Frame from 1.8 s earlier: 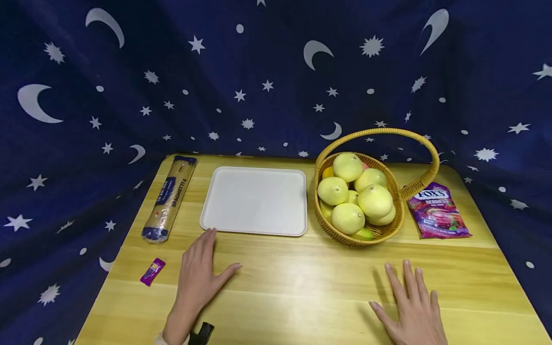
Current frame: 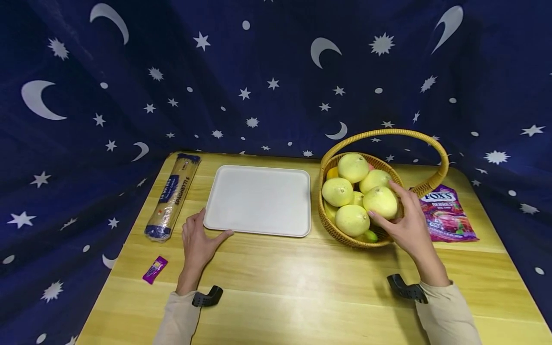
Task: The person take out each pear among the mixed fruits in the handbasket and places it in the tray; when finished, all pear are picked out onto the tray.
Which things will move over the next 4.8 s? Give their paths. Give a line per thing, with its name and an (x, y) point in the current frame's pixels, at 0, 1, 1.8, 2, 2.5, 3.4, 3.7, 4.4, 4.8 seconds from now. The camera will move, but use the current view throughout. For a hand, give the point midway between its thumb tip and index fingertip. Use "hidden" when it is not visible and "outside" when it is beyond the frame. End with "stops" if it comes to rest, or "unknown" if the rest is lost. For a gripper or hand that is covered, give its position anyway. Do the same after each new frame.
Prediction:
pale yellow pear: (379, 203) (380, 203) (383, 195) (382, 195) (370, 191) (294, 183) (276, 180) (257, 178) (247, 179)
right hand: (390, 199) (388, 200) (392, 192) (391, 192) (380, 190) (302, 182) (283, 179) (261, 177) (251, 178)

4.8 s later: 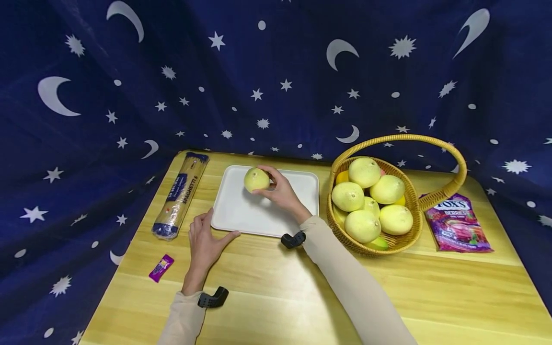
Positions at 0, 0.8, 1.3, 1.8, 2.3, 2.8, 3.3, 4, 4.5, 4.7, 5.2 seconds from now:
right hand: (260, 180) (251, 180) (251, 180) (256, 176) (261, 187) (303, 210) (364, 212) (371, 224) stops

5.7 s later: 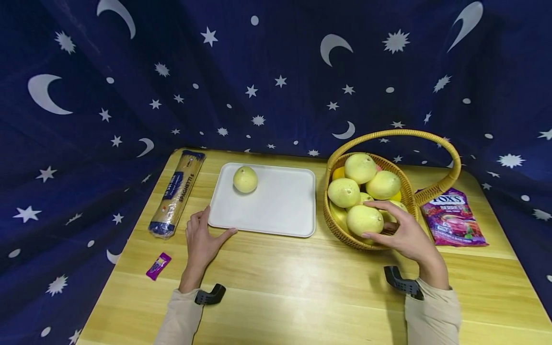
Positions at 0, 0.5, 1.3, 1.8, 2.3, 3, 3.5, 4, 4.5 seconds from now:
pale yellow pear: (365, 220) (369, 219) (368, 217) (357, 218) (330, 217) (291, 199) (276, 185) (272, 182) (271, 178)
right hand: (374, 221) (378, 220) (380, 218) (370, 219) (340, 221) (299, 202) (282, 185) (277, 181) (274, 175)

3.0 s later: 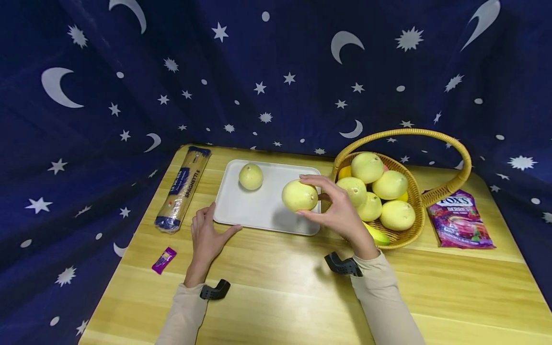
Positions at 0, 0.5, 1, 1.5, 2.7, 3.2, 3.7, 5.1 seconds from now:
pale yellow pear: (299, 196) (284, 183) (279, 180) (278, 175) (274, 175) stops
right hand: (306, 200) (289, 183) (283, 179) (280, 173) (277, 170) (274, 171) (273, 171) (298, 194)

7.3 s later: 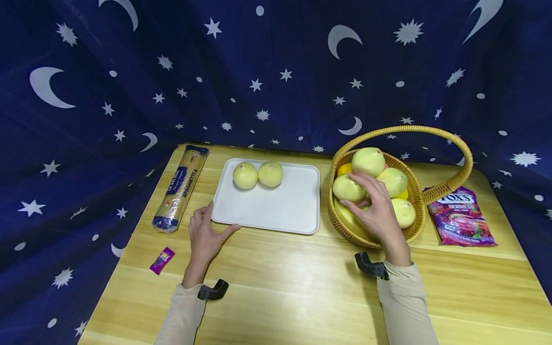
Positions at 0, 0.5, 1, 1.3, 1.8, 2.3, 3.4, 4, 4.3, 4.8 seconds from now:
pale yellow pear: (348, 189) (349, 189) (348, 189) (349, 190) (349, 190) (349, 189) (338, 193) (328, 197) (316, 199) (282, 197)
right hand: (354, 190) (355, 189) (354, 191) (354, 191) (354, 191) (357, 191) (347, 196) (337, 200) (324, 202) (288, 198)

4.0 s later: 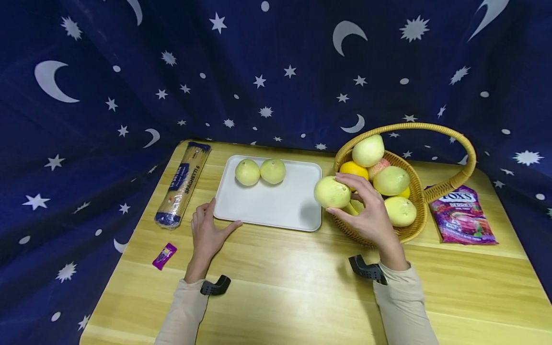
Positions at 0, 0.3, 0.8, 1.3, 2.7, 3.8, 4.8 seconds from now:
pale yellow pear: (332, 194) (319, 196) (285, 194) (263, 189) (250, 193) stops
right hand: (340, 198) (327, 199) (291, 195) (266, 189) (251, 192) (247, 198) (251, 198)

